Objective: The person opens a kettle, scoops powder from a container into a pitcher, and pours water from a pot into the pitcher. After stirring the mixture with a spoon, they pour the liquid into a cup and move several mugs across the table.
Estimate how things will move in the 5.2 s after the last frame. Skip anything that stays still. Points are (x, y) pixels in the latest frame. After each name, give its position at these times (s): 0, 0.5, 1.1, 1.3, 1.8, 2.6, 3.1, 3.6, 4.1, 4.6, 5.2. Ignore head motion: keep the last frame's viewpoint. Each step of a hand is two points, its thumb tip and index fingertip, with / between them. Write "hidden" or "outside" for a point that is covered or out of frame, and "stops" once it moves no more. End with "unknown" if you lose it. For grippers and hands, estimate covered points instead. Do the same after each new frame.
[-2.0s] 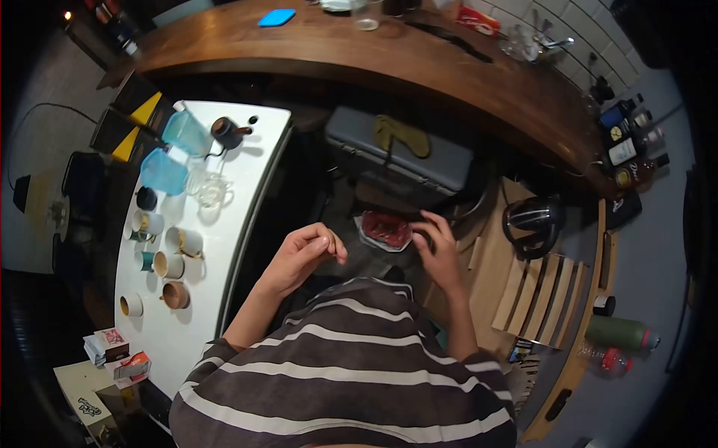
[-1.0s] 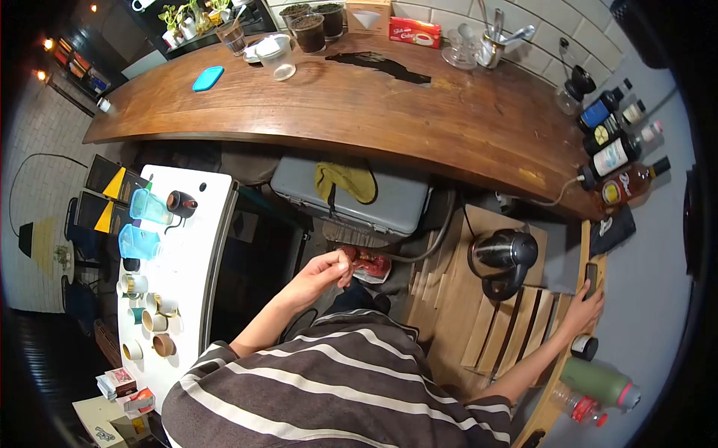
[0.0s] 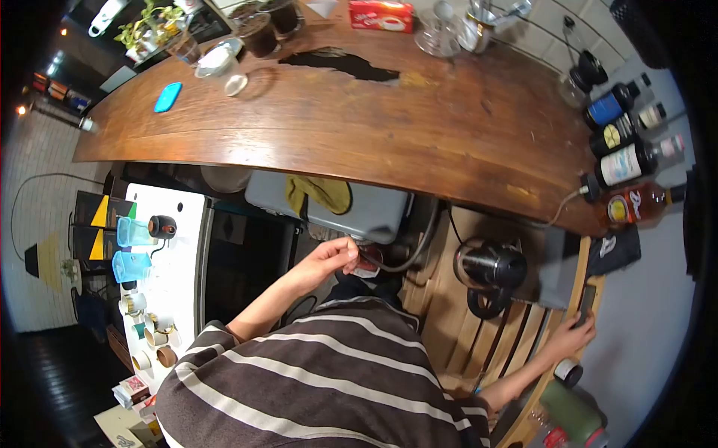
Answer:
black hinged kettle lid: (509, 269) (509, 269) (508, 269) (507, 269) (510, 270) (519, 276) (517, 298) (516, 308) (517, 308) (522, 287) (512, 269)
left hand: (356, 247)/(350, 261) (473, 300)/(460, 293) (499, 311)/(485, 306) (499, 311)/(484, 307) (499, 311)/(483, 307) (499, 310)/(481, 306) (500, 310)/(484, 307) (495, 308)/(484, 305) (495, 310)/(484, 305) (494, 312)/(479, 306) (441, 288)/(433, 291)
right hand: (582, 317)/(590, 308) (518, 280)/(523, 266) (514, 283)/(524, 268) (511, 282)/(522, 269) (513, 283)/(523, 273) (515, 287)/(525, 279) (514, 310)/(521, 305) (507, 326)/(517, 319) (506, 328)/(525, 320) (516, 299)/(538, 282) (509, 270)/(527, 254)

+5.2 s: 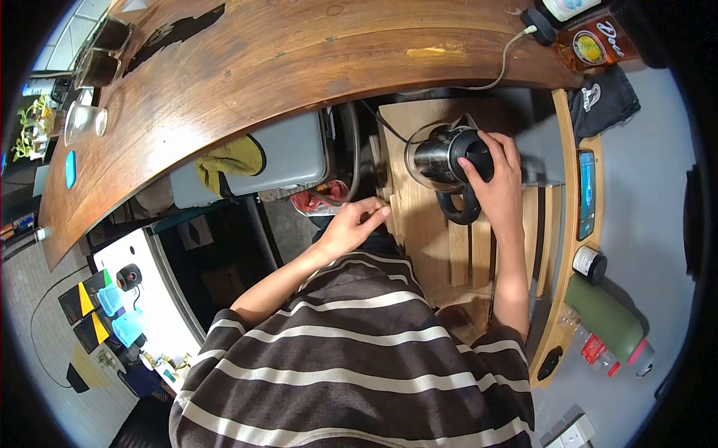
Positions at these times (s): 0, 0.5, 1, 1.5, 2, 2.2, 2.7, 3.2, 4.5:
left hand: (388, 209)/(384, 215) (362, 201)/(362, 211) (353, 200)/(357, 212) (346, 190)/(351, 202) (338, 191)/(346, 202) (335, 193)/(345, 202) (219, 231)/(270, 198) (160, 319)/(155, 299) (146, 343)/(146, 341)
right hand: (465, 158)/(482, 130) (463, 157)/(480, 130) (473, 160)/(489, 133) (480, 217)/(487, 203) (469, 214)/(483, 206) (496, 215)/(503, 204) (257, 296)/(224, 275) (194, 367)/(174, 357) (100, 308)/(92, 291)

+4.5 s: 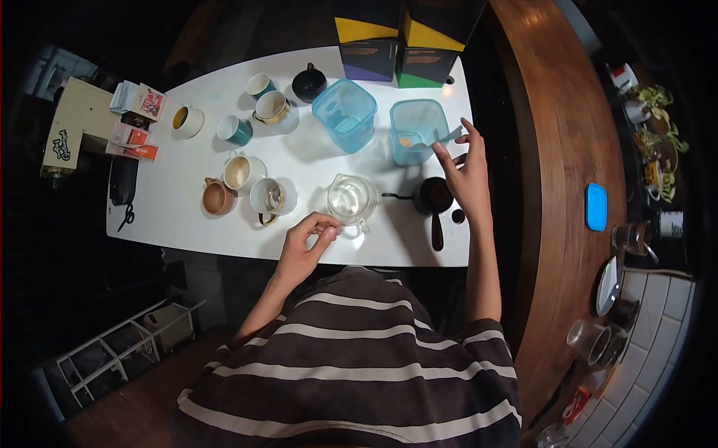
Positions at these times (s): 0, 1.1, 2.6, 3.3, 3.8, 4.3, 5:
blue plastic container of orange powder: (418, 132) (441, 157) (333, 177) (287, 147) (272, 148) (263, 146) (268, 168)
long metal spoon with dark handle: (435, 139) (468, 167) (327, 209) (269, 189) (235, 192) (230, 185) (249, 202)
left hand: (333, 228)/(336, 222) (387, 234)/(374, 183) (330, 205)/(297, 140) (294, 176)/(230, 122) (276, 172)/(210, 134) (273, 172)/(204, 129) (274, 192)/(216, 133)
right hand: (434, 142)/(463, 120) (478, 167)/(476, 141) (326, 241)/(312, 220) (282, 223)/(255, 199) (252, 233)/(214, 209) (243, 224)/(213, 199) (266, 242)/(235, 230)

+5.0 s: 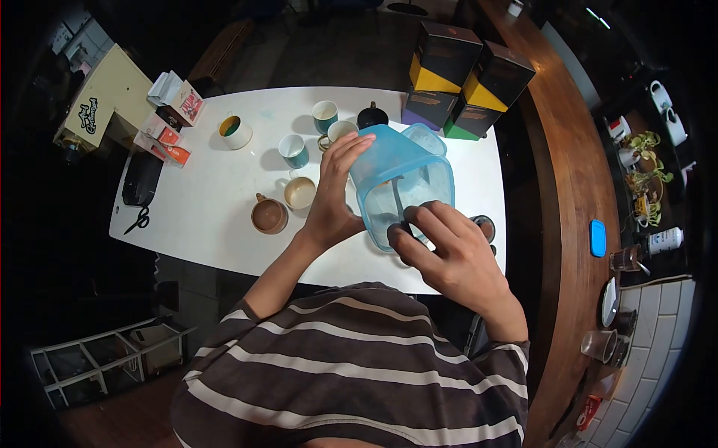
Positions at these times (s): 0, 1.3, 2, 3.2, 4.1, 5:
blue plastic container of orange powder: (401, 186) (411, 198) (415, 203) (415, 208) (419, 210) (422, 212)
long metal spoon with dark handle: (401, 211) (422, 213) (419, 228) (409, 240) (421, 244) (438, 233)
left hand: (395, 209)/(370, 141) (396, 225)/(389, 149) (398, 229)/(389, 156) (395, 234)/(391, 162) (398, 239)/(395, 166) (403, 242)/(399, 166)
right hand: (411, 249)/(395, 233) (407, 230)/(430, 209) (410, 250)/(429, 234) (414, 273)/(414, 254) (420, 271)/(425, 255) (433, 260)/(437, 241)

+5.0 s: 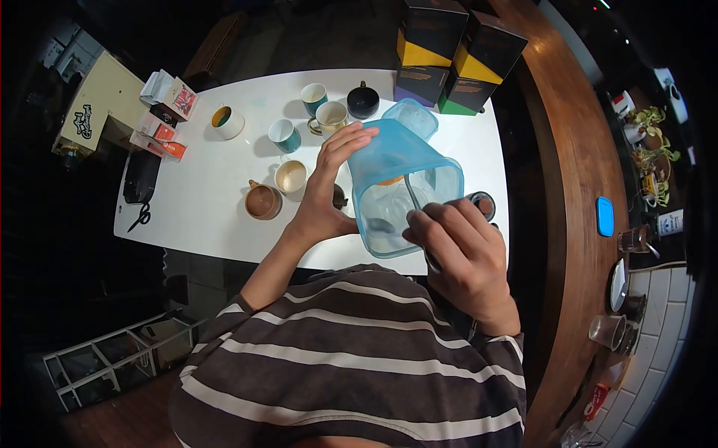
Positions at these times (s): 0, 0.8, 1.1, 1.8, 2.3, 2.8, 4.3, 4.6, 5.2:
blue plastic container of orange powder: (404, 186) (406, 186) (406, 186) (406, 186) (405, 181) (400, 178) (396, 174) (391, 171) hidden
long metal spoon with dark handle: (416, 206) (421, 212) (413, 214) (413, 201) (416, 201) (424, 193) (406, 189) (435, 186) (441, 183)
right hand: (414, 236)/(414, 214) (421, 231)/(430, 213) (414, 241)/(418, 221) (417, 225)/(418, 207) (413, 220)/(427, 212) (424, 204)/(436, 196) (402, 203)/(416, 196) (454, 193)/(456, 194) (469, 188)/(464, 189)

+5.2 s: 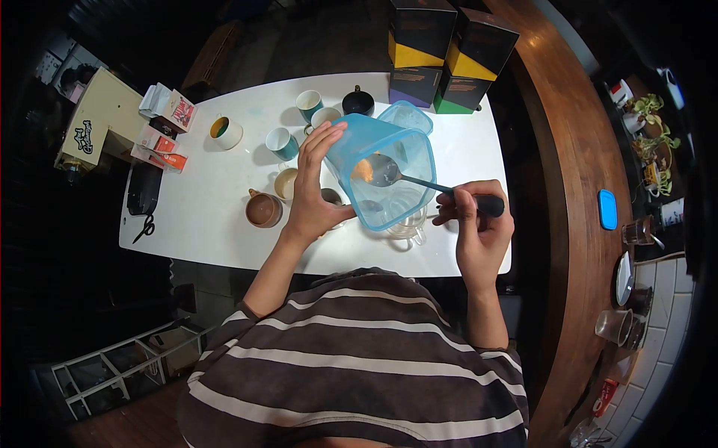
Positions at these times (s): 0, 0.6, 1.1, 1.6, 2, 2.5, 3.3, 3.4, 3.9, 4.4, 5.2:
blue plastic container of orange powder: hidden hidden (383, 176) (384, 179) (385, 181) (381, 169) (327, 150) (329, 152) (334, 155) (380, 175) hidden
long metal spoon with dark handle: (432, 186) (428, 195) (428, 195) (435, 196) (428, 197) (452, 190) (459, 211) (455, 212) (459, 216) (423, 212) (406, 196)
right hand: (460, 190)/(457, 191) (454, 197)/(451, 201) (453, 198)/(453, 202) (465, 201)/(461, 202) (459, 198)/(455, 202) (502, 194)/(492, 196) (484, 214)/(480, 216) (469, 217)/(467, 222) (472, 231)/(478, 231) (414, 242)/(438, 226) (392, 204)/(419, 193)

